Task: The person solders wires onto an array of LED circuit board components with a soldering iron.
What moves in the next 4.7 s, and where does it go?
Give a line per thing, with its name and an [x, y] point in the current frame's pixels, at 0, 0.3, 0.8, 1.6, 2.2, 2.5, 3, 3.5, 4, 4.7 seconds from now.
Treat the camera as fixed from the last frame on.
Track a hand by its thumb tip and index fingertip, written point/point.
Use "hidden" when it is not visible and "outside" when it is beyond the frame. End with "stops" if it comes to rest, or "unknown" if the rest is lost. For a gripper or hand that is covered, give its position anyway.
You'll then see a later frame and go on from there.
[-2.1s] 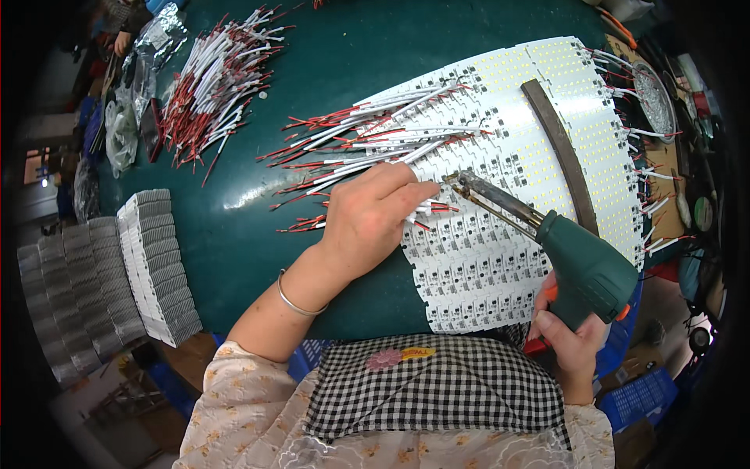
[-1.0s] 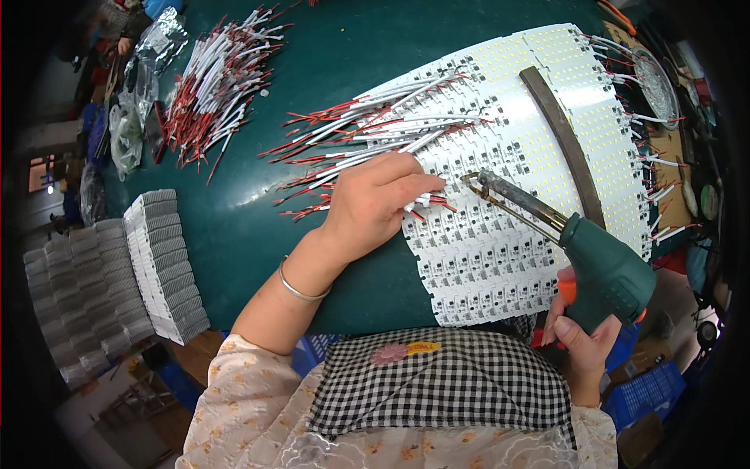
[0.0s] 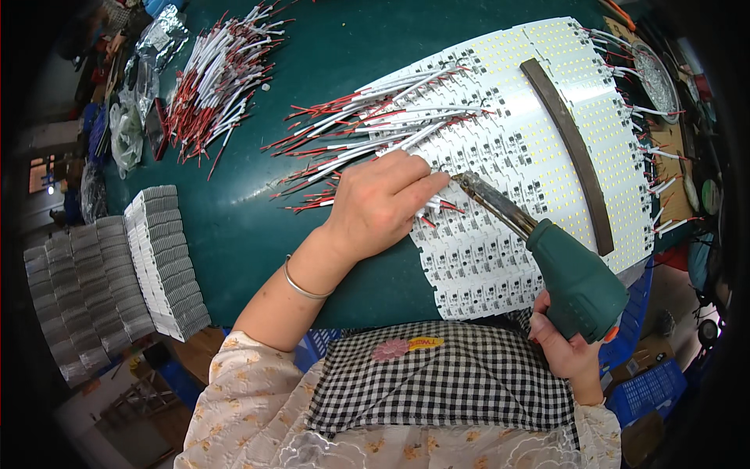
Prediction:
green soldering gun: [559, 258] [607, 238] [623, 234] [610, 234] [586, 230] [574, 227] [599, 227] [597, 247] [570, 255] [614, 246]
small bunch of red and white wires: [423, 206] [423, 207] [399, 178] [423, 200] [422, 189] [423, 189] [423, 190] stops
left hand: [410, 196]/[441, 178] [408, 197]/[439, 179] [391, 175]/[419, 145] [404, 186]/[449, 165] [406, 187]/[447, 166] [404, 187]/[446, 165] [405, 188]/[448, 166] [419, 179]/[451, 170] [411, 185]/[452, 170] [411, 187]/[451, 170]
right hand: [536, 317]/[544, 293] [571, 303]/[584, 255] [589, 302]/[599, 250] [576, 301]/[588, 250] [554, 304]/[572, 247] [547, 300]/[559, 251] [561, 301]/[578, 244] [561, 315]/[582, 260] [541, 316]/[548, 291] [572, 308]/[594, 256]

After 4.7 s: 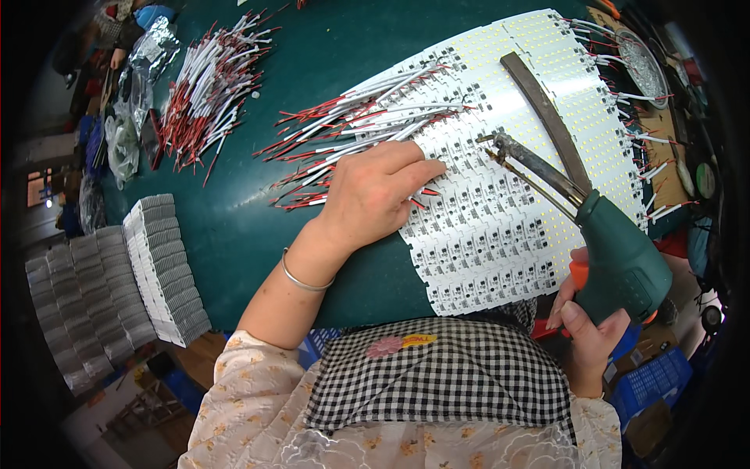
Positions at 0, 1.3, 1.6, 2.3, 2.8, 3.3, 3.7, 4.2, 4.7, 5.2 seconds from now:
green soldering gun: [606, 234] [601, 226] [592, 225] [574, 219] [592, 221] [591, 235] [574, 239] [580, 241] [639, 231] [626, 224]
small bunch of red and white wires: [411, 193] [420, 180] [419, 176] [420, 179] [420, 181] [423, 174] [425, 176] [428, 183] [432, 186] [433, 170]
left hand: [400, 186]/[438, 167] [398, 177]/[444, 155] [399, 175]/[445, 153] [403, 176]/[444, 156] [401, 177]/[442, 155] [401, 173]/[447, 160] [404, 175]/[450, 163] [414, 175]/[449, 166] [413, 181]/[456, 167] [412, 164]/[457, 134]
right hand: [565, 299]/[587, 246] [567, 301]/[583, 243] [557, 301]/[573, 246] [545, 289]/[558, 245] [556, 293]/[576, 238] [557, 306]/[576, 251] [543, 305]/[560, 258] [545, 306]/[561, 271] [598, 298]/[616, 242] [592, 291]/[605, 240]

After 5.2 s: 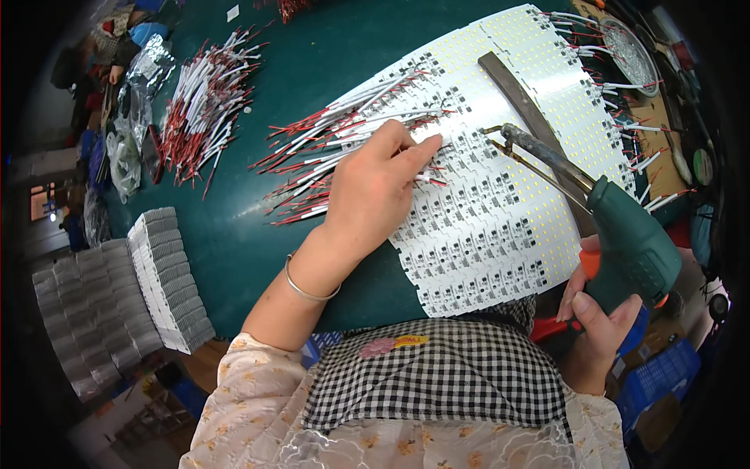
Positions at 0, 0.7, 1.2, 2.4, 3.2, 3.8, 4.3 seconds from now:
green soldering gun: [616, 217] [596, 218] [584, 217] [603, 227] [574, 237] [623, 229] [632, 223]
left hand: [397, 169]/[438, 138] [402, 172]/[444, 155] [403, 173]/[442, 159] [410, 167]/[443, 158] [404, 169]/[444, 162] [413, 167]/[446, 162] [411, 170]/[439, 137]
right hand: [582, 288]/[596, 235] [564, 295]/[581, 237] [551, 297]/[566, 239] [568, 299]/[585, 243] [542, 306]/[558, 258] [579, 293]/[598, 248] [589, 295]/[607, 238]

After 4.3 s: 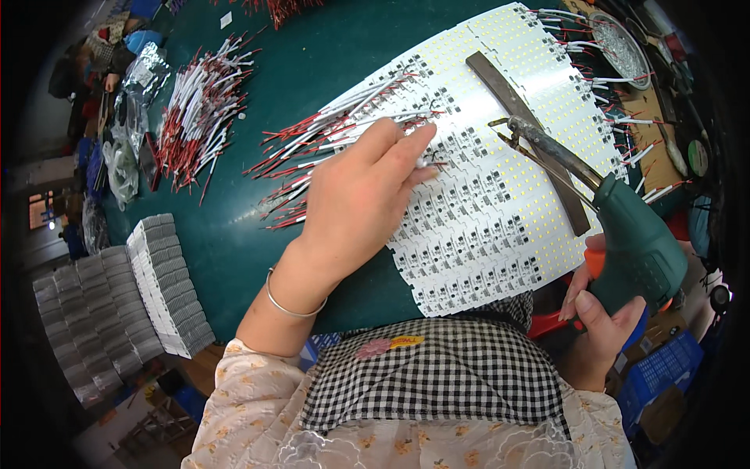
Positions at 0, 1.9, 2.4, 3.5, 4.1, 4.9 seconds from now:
green soldering gun: [625, 217] [578, 209] [588, 210] [569, 238] [683, 214] hidden
left hand: [402, 172]/[428, 138] [416, 162]/[442, 150] [422, 159]/[442, 148] [418, 170]/[443, 161] [421, 166]/[451, 158] [220, 157]/[207, 140]
right hand: [583, 290]/[600, 233] [548, 286]/[561, 236] [551, 287]/[564, 239] [539, 303]/[545, 279] [639, 273]/[648, 215] [695, 159]/[702, 136]

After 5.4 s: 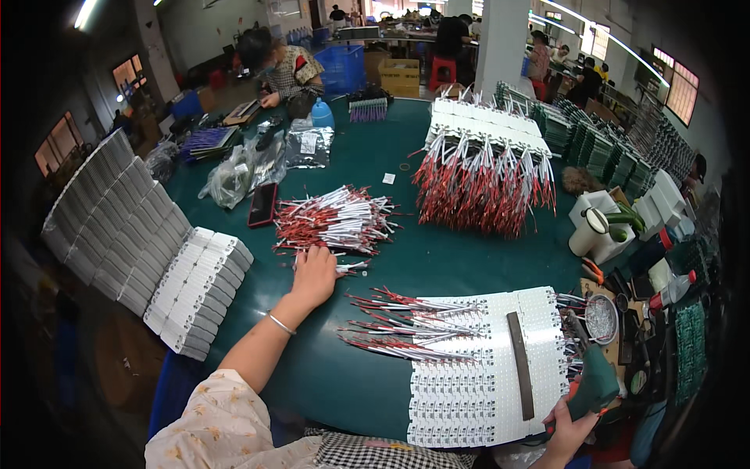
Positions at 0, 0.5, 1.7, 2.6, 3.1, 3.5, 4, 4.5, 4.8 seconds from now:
green soldering gun: [594, 368] [590, 377] [567, 384] [570, 369] [553, 374] [565, 384] [548, 408] [539, 406] [536, 407]
handful of red and white wires: [337, 267] [309, 269] [305, 284] [412, 356] [446, 395] [460, 377] [456, 369] stops
left hand: [339, 275]/[331, 264] [327, 271]/[321, 260] [314, 271]/[316, 269] [425, 352]/[436, 338] [467, 412]/[491, 400] [458, 370]/[484, 357] [446, 363]/[479, 353] stops
right hand: [565, 401]/[591, 379] [551, 412]/[572, 387] [534, 419]/[554, 394] [518, 401]/[542, 376] [500, 408]/[524, 384] [520, 413]/[541, 393] [511, 444]/[534, 415] [506, 440]/[522, 418] [504, 440]/[523, 415]

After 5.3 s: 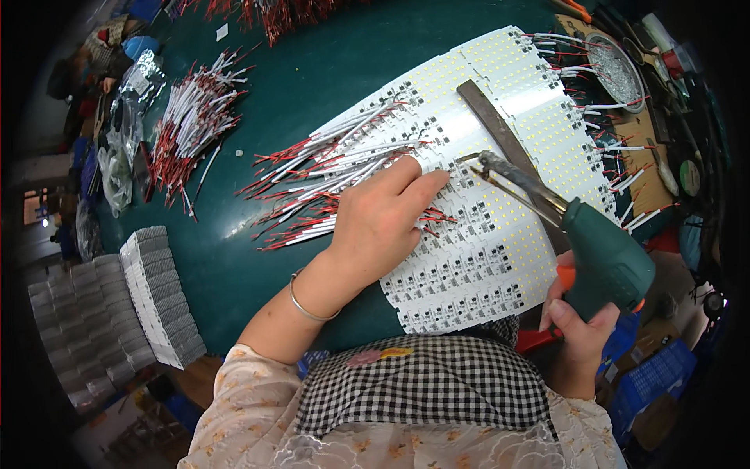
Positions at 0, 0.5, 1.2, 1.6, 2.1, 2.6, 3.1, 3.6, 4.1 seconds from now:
green soldering gun: [591, 236] [593, 251] [569, 240] [591, 239] [566, 244] [679, 228] [705, 180] [596, 261] [572, 265]
right hand: [550, 307]/[566, 255] [552, 322]/[570, 266] [534, 305]/[552, 258] [553, 302]/[572, 251] [532, 307]/[547, 260] [636, 280]/[646, 227] [669, 193]/[677, 173] [551, 323]/[571, 273] [531, 327]/[550, 284]

